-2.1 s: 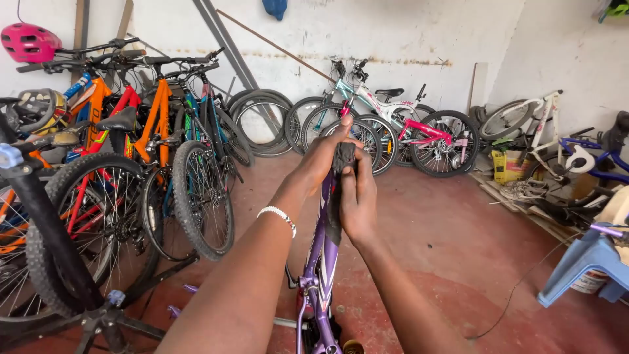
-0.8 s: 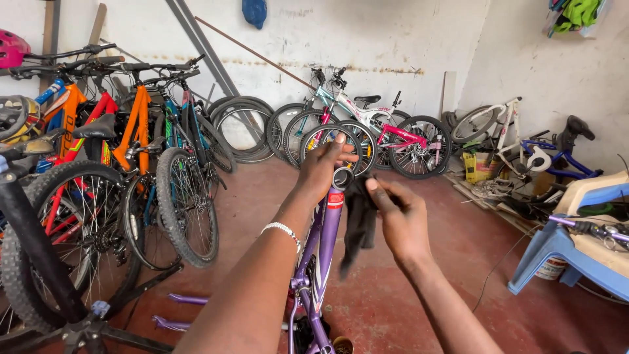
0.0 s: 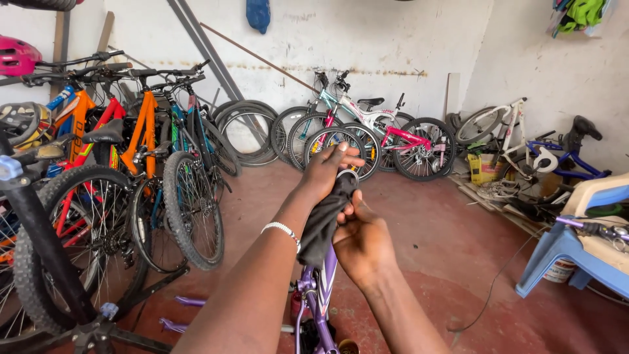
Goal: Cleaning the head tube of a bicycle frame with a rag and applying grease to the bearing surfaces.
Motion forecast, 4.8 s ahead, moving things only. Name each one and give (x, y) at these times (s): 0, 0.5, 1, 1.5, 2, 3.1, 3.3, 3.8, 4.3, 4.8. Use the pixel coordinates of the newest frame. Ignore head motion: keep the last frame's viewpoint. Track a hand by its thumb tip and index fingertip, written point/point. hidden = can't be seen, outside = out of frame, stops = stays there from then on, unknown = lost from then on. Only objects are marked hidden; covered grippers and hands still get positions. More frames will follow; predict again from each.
purple bicycle frame: (320, 278) (324, 279) (322, 277) (319, 296) (328, 272) (332, 274) (329, 270) (326, 265) (327, 274) (332, 274)
dark grey cleaning rag: (324, 218) (352, 227) (339, 220) (327, 250) (369, 236) (373, 214) (366, 200) (354, 213) (354, 223) (360, 225)
left hand: (348, 145)/(359, 153) (347, 145)/(362, 155) (348, 151)/(361, 150) (349, 153)/(364, 155) (350, 170)/(362, 175) (354, 182)/(355, 165) (353, 182)/(354, 163) (348, 181)/(351, 165) (349, 180)/(354, 165) (348, 172)/(358, 169)
right hand: (361, 194)/(355, 203) (382, 221)/(386, 197) (349, 183)/(365, 177) (357, 215)/(354, 222) (394, 200)/(390, 197) (368, 176)/(375, 173) (362, 186)/(356, 177) (357, 180)/(365, 183) (354, 194)/(351, 195) (361, 200)/(354, 204)

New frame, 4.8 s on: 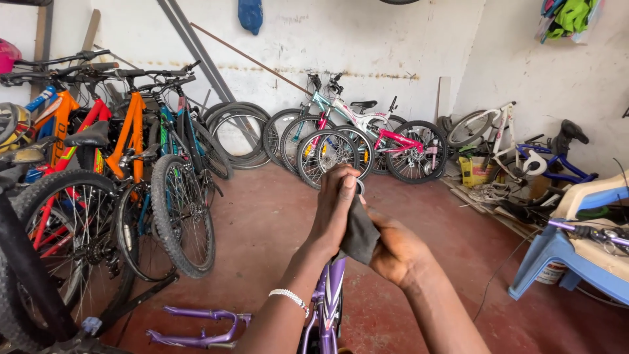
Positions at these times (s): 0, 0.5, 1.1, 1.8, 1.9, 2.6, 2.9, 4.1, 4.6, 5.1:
purple bicycle frame: (331, 283) (330, 285) (331, 273) (334, 287) (334, 285) (323, 283) (321, 270) (311, 253) (320, 262) (324, 262)
dark grey cleaning rag: (360, 232) (363, 226) (348, 208) (351, 214) (352, 217) (328, 225) (330, 207) (329, 261) (353, 236) (357, 249)
left hand: (348, 178)/(357, 175) (341, 170)/(357, 172) (336, 146)/(357, 178) (355, 169)/(358, 167) (352, 168)/(357, 167) (336, 165)/(332, 165) (335, 169)/(333, 166) (336, 162)/(335, 161) stops
right hand: (360, 206)/(354, 211) (385, 196)/(375, 201) (349, 209)/(352, 202) (355, 218)/(357, 214) (357, 220)/(363, 211) (348, 194)/(353, 190) (342, 207)/(346, 198) (362, 196)/(360, 199) (360, 191)/(359, 184) (368, 202)/(363, 198)

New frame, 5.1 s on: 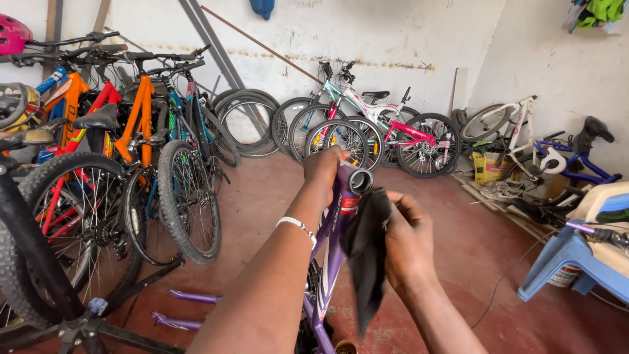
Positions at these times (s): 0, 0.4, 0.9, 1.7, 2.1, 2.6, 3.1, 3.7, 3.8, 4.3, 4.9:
purple bicycle frame: (329, 261) (331, 253) (329, 259) (328, 260) (328, 272) (331, 258) (336, 246) (326, 259) (323, 301) (336, 256) (329, 233)
dark grey cleaning rag: (366, 251) (371, 225) (365, 233) (361, 235) (331, 232) (383, 246) (357, 253) (345, 260) (341, 259) (385, 243) (343, 262)
left hand: (346, 155)/(344, 155) (346, 155)/(346, 155) (348, 159)/(348, 155) (346, 157)/(347, 157) (351, 155)/(348, 157) (347, 155)/(347, 159) (349, 155)/(349, 158) (353, 160)/(352, 162) stops
right hand: (379, 201)/(374, 196) (375, 175)/(370, 168) (358, 212)/(349, 207) (368, 183)/(375, 178) (356, 192)/(358, 202) (375, 200)/(373, 191) (381, 192)/(378, 187) (355, 205)/(359, 200) (355, 205)/(358, 199) (408, 190)/(408, 179) (362, 192)/(358, 203)

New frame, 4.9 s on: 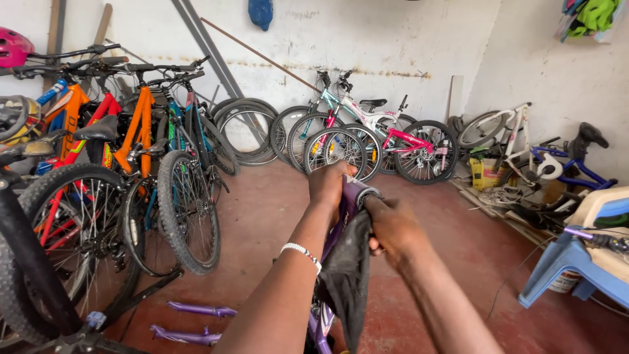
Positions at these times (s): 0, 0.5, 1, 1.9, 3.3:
purple bicycle frame: (332, 241) (346, 228) (341, 260) (335, 264) (340, 267)
dark grey cleaning rag: (347, 270) (347, 265) (390, 287) (362, 212) (370, 227)
left hand: (356, 170)/(358, 169) (345, 166)/(352, 166) (341, 165)/(352, 168) (350, 166)/(347, 167) (354, 168)/(356, 169)
right hand: (364, 199)/(361, 210) (380, 220)/(367, 214) (410, 218)/(381, 238) (375, 222)/(375, 233) (371, 198)/(383, 193)

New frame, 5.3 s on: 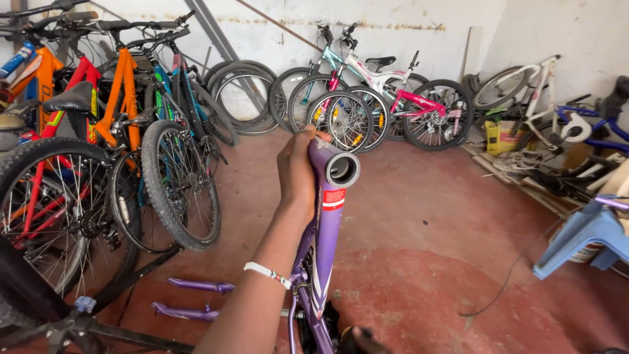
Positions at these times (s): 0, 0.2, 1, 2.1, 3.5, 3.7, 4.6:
purple bicycle frame: (322, 251) (333, 246) (230, 252) (305, 229) (358, 241) (363, 246) (356, 256)
dark grey cleaning rag: hidden (313, 328) (255, 298) (314, 255) (379, 285) (378, 278) (378, 276)
left hand: (313, 132)/(329, 141) (319, 135)/(337, 143) (99, 260)/(84, 236) (289, 264)/(286, 254) (341, 272)/(337, 255) (342, 297)/(342, 269) (341, 328)/(337, 276)

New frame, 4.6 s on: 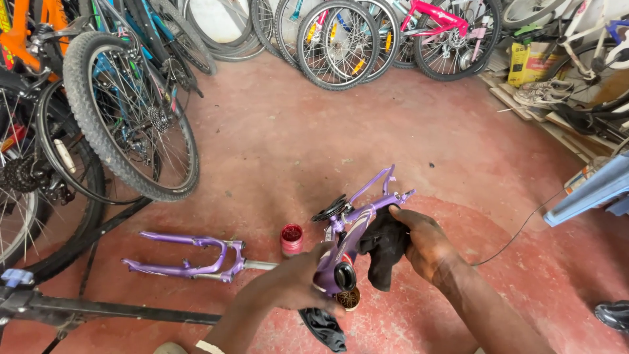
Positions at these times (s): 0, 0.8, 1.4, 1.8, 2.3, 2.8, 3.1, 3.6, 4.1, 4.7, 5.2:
purple bicycle frame: (356, 224) (352, 197) (347, 202) (352, 204) (345, 173) stops
dark grey cleaning rag: (384, 246) (372, 300) (374, 280) (370, 266) (340, 216) (317, 206) (308, 183) (360, 181) (357, 175) (304, 216) (341, 198)
left hand: (333, 319)/(330, 245) (342, 272)/(333, 243) (341, 314)/(321, 277) (329, 322)/(323, 284) (337, 205)/(339, 199) (289, 180)/(293, 179) (291, 169)/(302, 167) (311, 161)/(364, 174) (263, 156)/(318, 153) (285, 162)/(341, 168) (315, 178)/(364, 193)
right hand: (396, 210)/(382, 222) (364, 260)/(367, 268) (363, 248)/(365, 257) (363, 238)/(362, 249) (370, 189)/(363, 188) (360, 177)/(364, 186) (354, 185)/(356, 205) (362, 167)/(353, 180) (375, 148)/(358, 159) (302, 188)/(301, 177) (337, 168)/(337, 193)

